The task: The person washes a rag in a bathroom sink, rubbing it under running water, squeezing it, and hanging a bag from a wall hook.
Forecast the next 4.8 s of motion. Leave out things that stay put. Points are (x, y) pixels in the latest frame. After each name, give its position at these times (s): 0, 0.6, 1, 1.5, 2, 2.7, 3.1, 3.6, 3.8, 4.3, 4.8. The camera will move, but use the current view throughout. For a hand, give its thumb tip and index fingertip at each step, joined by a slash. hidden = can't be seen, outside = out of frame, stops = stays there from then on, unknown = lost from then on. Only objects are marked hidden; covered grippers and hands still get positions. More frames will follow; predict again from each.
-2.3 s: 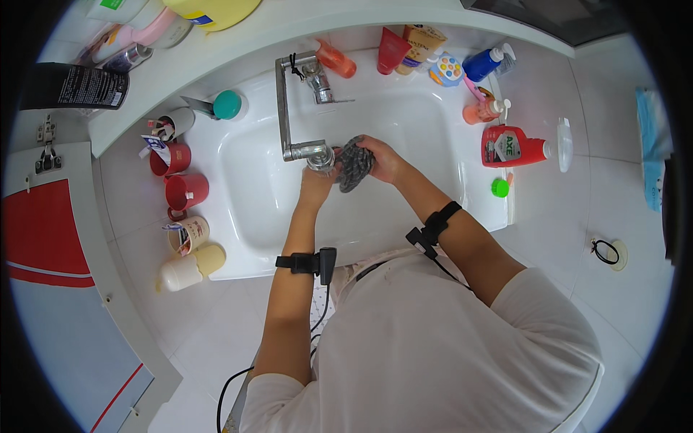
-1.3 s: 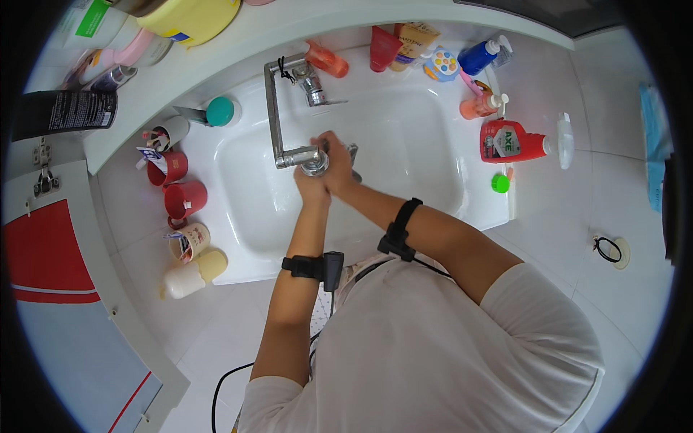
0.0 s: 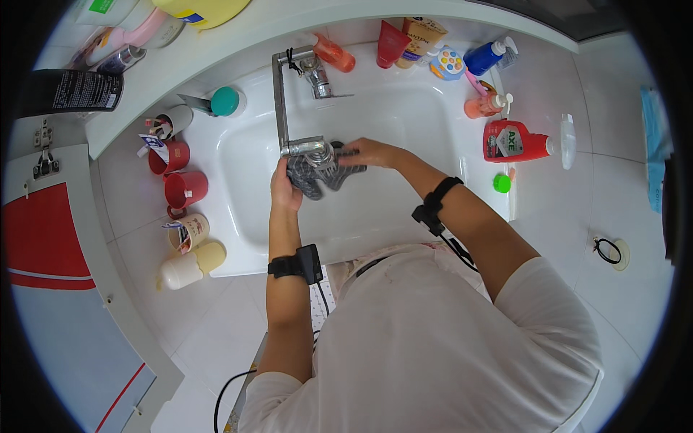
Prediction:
gray striped rag: (321, 173) (332, 162) (326, 165) (318, 170) (332, 164) (339, 160) (334, 165) (334, 157) (331, 165) (361, 155) (376, 158)
left hand: (290, 155)/(303, 150) (318, 150)/(323, 149) (312, 144)/(325, 138) (296, 165)/(299, 160) (291, 166)/(297, 164) (324, 183)/(335, 176) (299, 149)/(307, 138) (287, 156)/(286, 147) (283, 167)/(291, 157) (342, 140)/(347, 133) (323, 147)/(337, 142)
right hand: (339, 161)/(344, 164) (316, 146)/(326, 143) (315, 137)/(322, 138) (326, 140)/(327, 140) (355, 145)/(348, 147) (338, 147)/(335, 142) (364, 151)/(353, 144) (373, 136)/(368, 132) (362, 138)/(353, 134) (378, 155)/(373, 144) (410, 140)/(402, 129)

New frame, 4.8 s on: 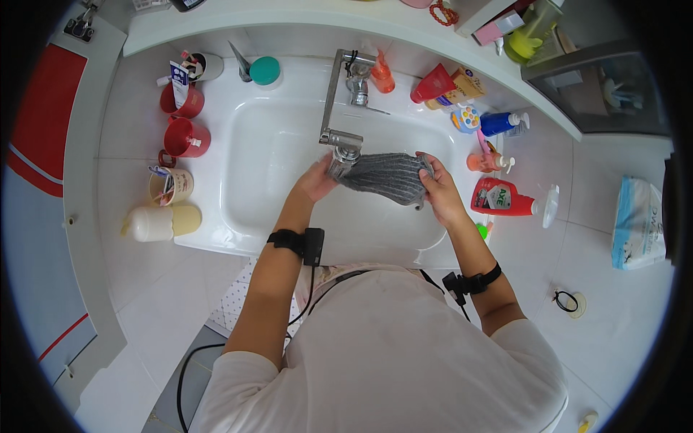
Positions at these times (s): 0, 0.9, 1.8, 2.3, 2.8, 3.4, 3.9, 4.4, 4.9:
gray striped rag: (381, 176) (330, 178) (317, 172) hidden hidden (340, 175) (347, 175) (340, 176) (328, 173)
left hand: (333, 152)/(347, 151) (320, 167)/(324, 159) (321, 158)/(329, 145) (330, 161)/(341, 152) (324, 153)/(333, 143) (336, 172)/(338, 164) (322, 169)/(324, 174) (313, 168)/(319, 162) (315, 156)/(324, 147)
right hand: (421, 169)/(415, 158) (328, 155)/(335, 150) (313, 165)/(328, 149) (332, 148)/(342, 138) (321, 158)/(331, 148) (339, 147)/(340, 142) (357, 173)/(350, 161) (356, 163)/(351, 155) (336, 166)/(338, 161)

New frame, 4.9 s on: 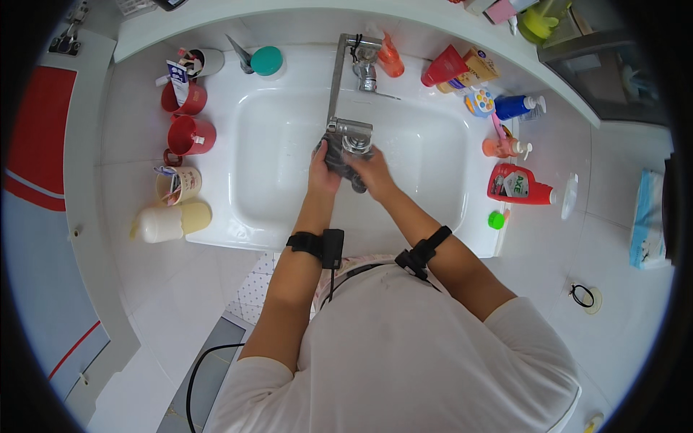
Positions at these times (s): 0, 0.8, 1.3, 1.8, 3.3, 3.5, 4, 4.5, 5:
left hand: (326, 144)/(335, 135) (338, 147)/(352, 139) (340, 143)/(352, 136) (329, 143)/(341, 134) (331, 151)/(344, 143) (330, 161)/(335, 155) (331, 144)/(338, 136) (324, 150)/(327, 138) (333, 150)/(339, 137)
right hand: (349, 154)/(351, 149) (332, 157)/(344, 144) (341, 144)/(355, 126) (328, 154)/(341, 144) (333, 140)/(341, 136) (359, 125)/(359, 125) (356, 183)/(359, 169) (361, 145)/(351, 141) (327, 154)/(334, 147)

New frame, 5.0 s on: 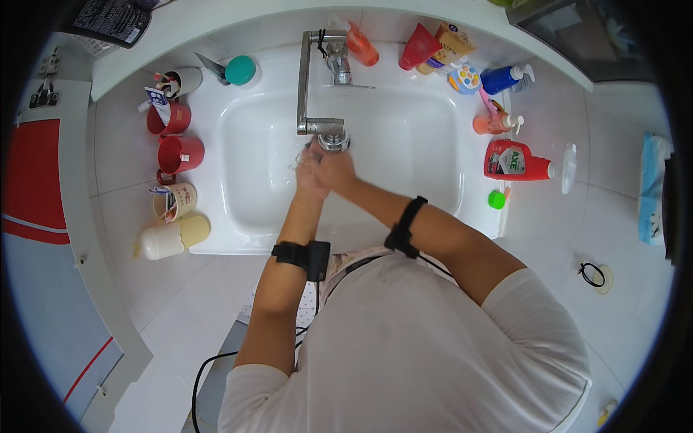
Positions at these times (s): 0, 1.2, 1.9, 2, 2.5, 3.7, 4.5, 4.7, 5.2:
gray striped rag: hidden (333, 163) (342, 171) (350, 166) (334, 151) (343, 147) (336, 163) (329, 150) (336, 154)
left hand: (319, 147)/(324, 133) (323, 159)/(328, 151) (326, 158)/(338, 150) (329, 155)/(344, 148) (302, 158)/(298, 142) (300, 130)/(294, 129) (301, 140)/(296, 145) (304, 128)/(302, 135) (319, 163)/(321, 149)
right hand: (312, 153)/(320, 144) (330, 131)/(334, 125) (351, 170)/(350, 163) (346, 163)/(346, 157) (374, 135)/(367, 131) (376, 156)/(386, 152) (368, 163)/(372, 167) (366, 156)/(368, 162) (345, 151)/(342, 141)

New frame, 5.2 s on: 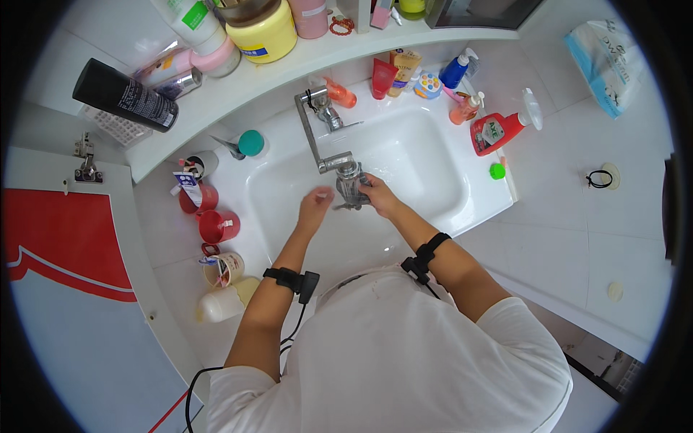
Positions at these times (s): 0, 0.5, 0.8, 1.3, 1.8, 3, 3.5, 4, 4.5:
gray striped rag: (351, 191) (349, 195) (345, 214) (351, 196) hidden (360, 192) (350, 188) (352, 178) (353, 168)
left hand: (339, 203)/(336, 192) (342, 184)/(345, 177) (336, 180)/(343, 175) (343, 180)/(354, 175) (325, 174)/(342, 169) (344, 183)/(349, 179) (328, 181)/(335, 176) (313, 176)/(326, 171) (337, 175)/(346, 167)
right hand: (357, 185)/(351, 178) (366, 173)/(363, 173) (336, 180)/(341, 175) (346, 169)/(354, 166) (327, 185)/(333, 176) (371, 177)/(365, 175) (361, 176)/(356, 171) (314, 187)/(323, 181) (339, 167)/(348, 165)

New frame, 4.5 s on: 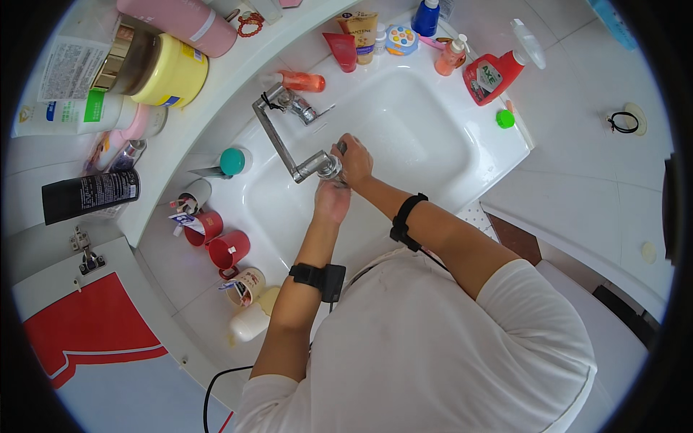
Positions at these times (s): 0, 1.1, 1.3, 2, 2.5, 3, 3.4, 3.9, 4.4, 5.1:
gray striped rag: (342, 154) (351, 181) (342, 173) (367, 167) (364, 180) (345, 173) (356, 183) (336, 183) (363, 157) (358, 174)
left hand: (327, 166)/(335, 155) (344, 179)/(338, 169) (335, 173)/(333, 164) (325, 172)/(333, 162) (326, 173)/(335, 165) (324, 191)/(322, 174) (334, 182)/(337, 178) (313, 203)/(303, 185) (317, 179)/(316, 174) (310, 177)/(314, 176)
right hand: (326, 158)/(336, 152) (342, 177)/(340, 174) (358, 175)/(359, 172) (322, 167)/(326, 159) (318, 166)/(323, 163) (347, 156)/(345, 161) (380, 164)/(370, 147) (359, 170)/(350, 163) (396, 170)/(394, 155) (396, 167)/(401, 163)

